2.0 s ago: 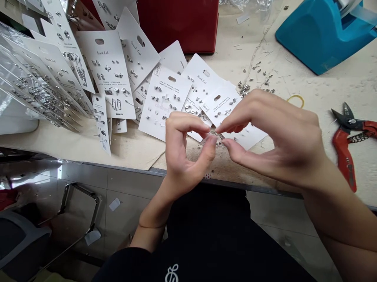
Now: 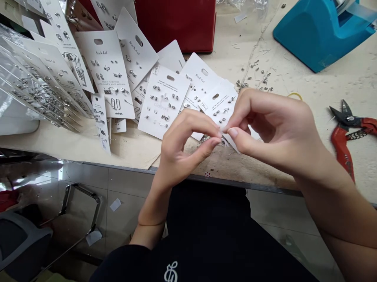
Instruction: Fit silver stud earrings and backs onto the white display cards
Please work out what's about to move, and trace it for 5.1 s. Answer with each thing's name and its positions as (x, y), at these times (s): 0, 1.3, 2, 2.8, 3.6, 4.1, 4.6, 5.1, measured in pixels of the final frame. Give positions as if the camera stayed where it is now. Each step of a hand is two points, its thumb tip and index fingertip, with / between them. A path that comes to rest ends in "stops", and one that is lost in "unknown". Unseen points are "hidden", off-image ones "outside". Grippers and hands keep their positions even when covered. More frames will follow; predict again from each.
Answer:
small piece of clear tape: (223, 129) (225, 129) (221, 128) (219, 139) (218, 140) (217, 136) (218, 133) (216, 129)
left hand: (226, 145)/(224, 139) (225, 153)/(226, 122) (223, 135)/(221, 123) (222, 142)/(211, 137) (218, 142)/(220, 132) (212, 140)/(224, 134) (227, 160)/(216, 132) (218, 144)/(218, 123)
right hand: (226, 138)/(237, 140) (228, 137)/(238, 139) (213, 141)/(236, 138) (213, 147)/(220, 141) (215, 148)/(221, 135) (211, 145)/(218, 135) (210, 145)/(221, 137) (212, 142)/(224, 137)

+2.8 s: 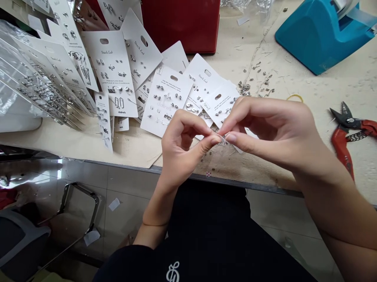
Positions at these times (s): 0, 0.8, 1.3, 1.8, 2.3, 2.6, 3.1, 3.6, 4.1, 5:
small piece of clear tape: (222, 138) (221, 138) (221, 134) (221, 132) (220, 127) (218, 136) (211, 132) (218, 130) (223, 129) (224, 134)
left hand: (225, 141)/(214, 135) (221, 140)/(223, 130) (215, 138)/(228, 132) (229, 159)/(219, 130) (221, 143)/(222, 121) (221, 139)/(220, 136) (209, 131)/(206, 126) (217, 135)/(208, 115) (224, 129)/(227, 128) (224, 135)/(222, 136)
right hand: (217, 145)/(223, 139) (218, 146)/(224, 133) (214, 143)/(221, 133) (213, 143)/(223, 135) (216, 140)/(227, 136) (214, 145)/(225, 142) (214, 142)/(221, 137) (213, 140)/(230, 136) (227, 132)/(235, 142) (221, 137)/(230, 137)

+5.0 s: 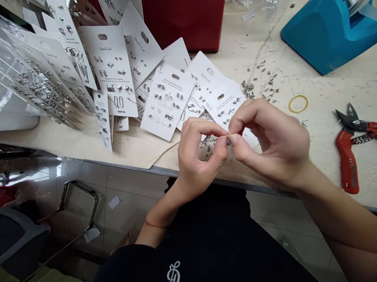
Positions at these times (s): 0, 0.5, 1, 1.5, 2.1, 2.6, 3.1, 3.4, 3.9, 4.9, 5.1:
small piece of clear tape: (228, 136) (223, 133) (222, 132) (220, 135) (227, 123) hidden hidden hidden hidden hidden hidden
left hand: (229, 137)/(226, 138) (223, 132)/(224, 138) (221, 133)/(222, 137) (221, 133)/(221, 137) (210, 138)/(226, 126) (135, 131)/(140, 128) (132, 129)/(133, 121) (148, 126)/(143, 114) (241, 74)/(270, 60) outside outside
right hand: (225, 140)/(236, 140) (225, 133)/(230, 137) (225, 132)/(216, 136) (221, 138)/(222, 141) (232, 124)/(236, 129) (326, 41)/(306, 62) (286, 64)/(278, 66) (351, 14)/(318, 46) outside outside unknown

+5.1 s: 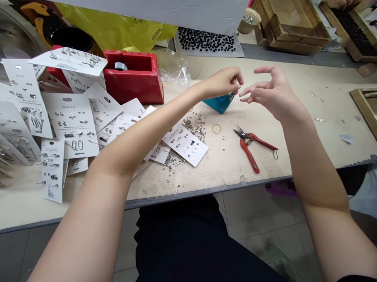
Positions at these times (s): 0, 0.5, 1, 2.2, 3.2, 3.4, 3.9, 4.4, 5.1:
left hand: (234, 91)/(241, 87) (232, 90)/(237, 91) (234, 91)/(236, 92) (233, 93)/(235, 95) (234, 93)/(235, 95) (234, 93)/(235, 95) (235, 92)/(236, 94) stops
right hand: (245, 93)/(251, 77) (245, 91)/(247, 90) (238, 94)/(238, 94) (235, 95)/(236, 97) (234, 95)/(239, 95) (235, 93)/(240, 95) (242, 115)/(243, 115) (234, 130)/(225, 126) (237, 113)/(236, 111)

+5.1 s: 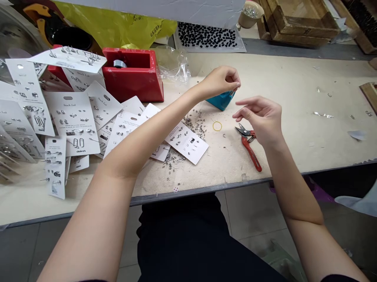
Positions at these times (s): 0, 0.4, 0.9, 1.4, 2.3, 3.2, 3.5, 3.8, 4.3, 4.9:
left hand: (237, 86)/(238, 88) (238, 85)/(239, 88) (238, 86)/(238, 88) (239, 85)/(238, 88) (239, 85)/(239, 87) (239, 85)/(239, 87) (238, 85)/(239, 86) (239, 84)/(239, 86) (238, 84)/(241, 87) (230, 78)/(242, 71)
right hand: (238, 109)/(237, 106) (244, 96)/(242, 98) (248, 86)/(249, 88) (239, 96)/(244, 86) (247, 86)/(252, 87) (243, 91)/(243, 94) (238, 96)/(240, 114) (231, 105)/(230, 106) (238, 84)/(245, 89) (239, 101)/(244, 101)

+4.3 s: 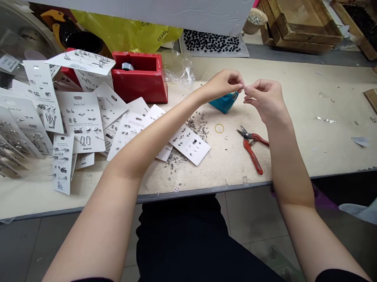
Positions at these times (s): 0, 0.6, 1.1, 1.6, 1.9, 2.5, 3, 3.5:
white earring display card: (189, 143) (189, 143) (189, 143) (189, 143) (189, 143) (189, 143) (187, 143) (200, 127)
short strip of clear tape: (244, 88) hidden hidden (245, 108) (227, 134) (187, 143) (149, 151) hidden
left hand: (241, 88)/(243, 91) (233, 81)/(245, 75) (231, 84)/(243, 82) (233, 81)/(246, 79) (230, 135)/(227, 135) (158, 166)/(169, 170) (151, 152)/(148, 142) (194, 111)/(193, 104)
right hand: (240, 88)/(248, 93) (242, 105)/(246, 105) (237, 104)/(246, 105) (247, 100)/(248, 111) (243, 143)/(228, 137) (183, 151)/(183, 130) (188, 144)/(192, 133) (195, 125)/(191, 113)

